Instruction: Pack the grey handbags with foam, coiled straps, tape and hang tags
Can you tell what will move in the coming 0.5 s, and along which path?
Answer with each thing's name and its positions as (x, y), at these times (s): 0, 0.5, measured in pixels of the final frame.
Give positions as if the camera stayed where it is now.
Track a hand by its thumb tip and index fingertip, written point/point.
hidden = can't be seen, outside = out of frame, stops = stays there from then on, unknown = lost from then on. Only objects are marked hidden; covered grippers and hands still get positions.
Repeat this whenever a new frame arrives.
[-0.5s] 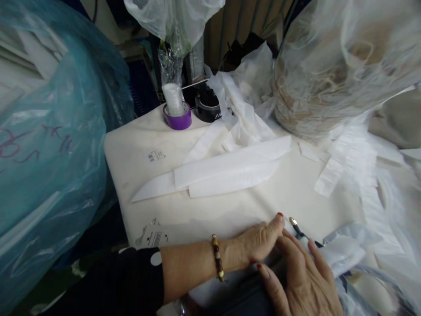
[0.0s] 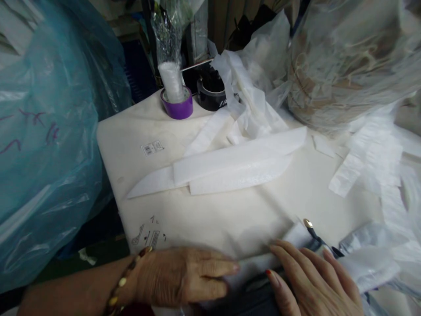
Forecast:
left hand: (216, 295)/(229, 311) (231, 291)/(212, 303)

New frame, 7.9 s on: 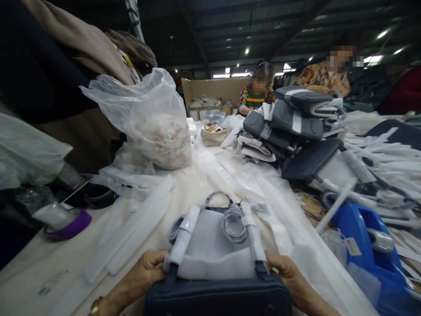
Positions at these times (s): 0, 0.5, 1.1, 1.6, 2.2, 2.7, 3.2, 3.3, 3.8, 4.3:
grey handbag with coiled straps: (216, 268) (217, 267) (218, 272) (215, 276) (218, 274) (222, 267) (217, 267) (220, 268) (222, 269) (218, 270)
left hand: (174, 278)/(181, 272) (167, 282)/(182, 277) (170, 282)/(178, 288) (168, 288)/(169, 295) outside/(176, 276) (184, 286)/(181, 283) (187, 238)/(177, 226) (190, 235)/(182, 227) (198, 237)/(196, 231) (180, 240)/(180, 239)
right hand: (263, 279)/(275, 286) (254, 254)/(249, 253) (258, 257)/(247, 250) (255, 259)/(273, 267) (283, 305)/(259, 260) (254, 268)/(257, 269) unknown

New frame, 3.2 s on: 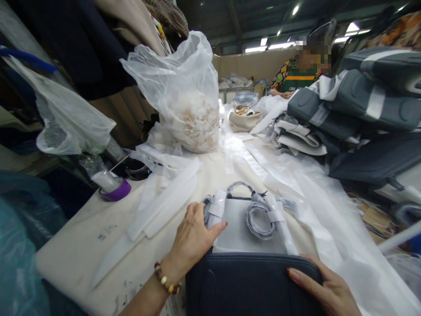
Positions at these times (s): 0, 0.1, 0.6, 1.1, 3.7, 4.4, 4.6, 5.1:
grey handbag with coiled straps: (249, 259) (251, 261) (254, 263) (249, 262) (241, 232) (243, 219) (242, 219) (242, 215)
thin white wrapping strip: hidden hidden hidden hidden (317, 209) (317, 209) (285, 182) (309, 203)
left hand: (217, 223)/(206, 209) (219, 220)/(210, 210) (230, 225)/(228, 219) (211, 225)/(209, 222) (254, 194)/(252, 200) stops

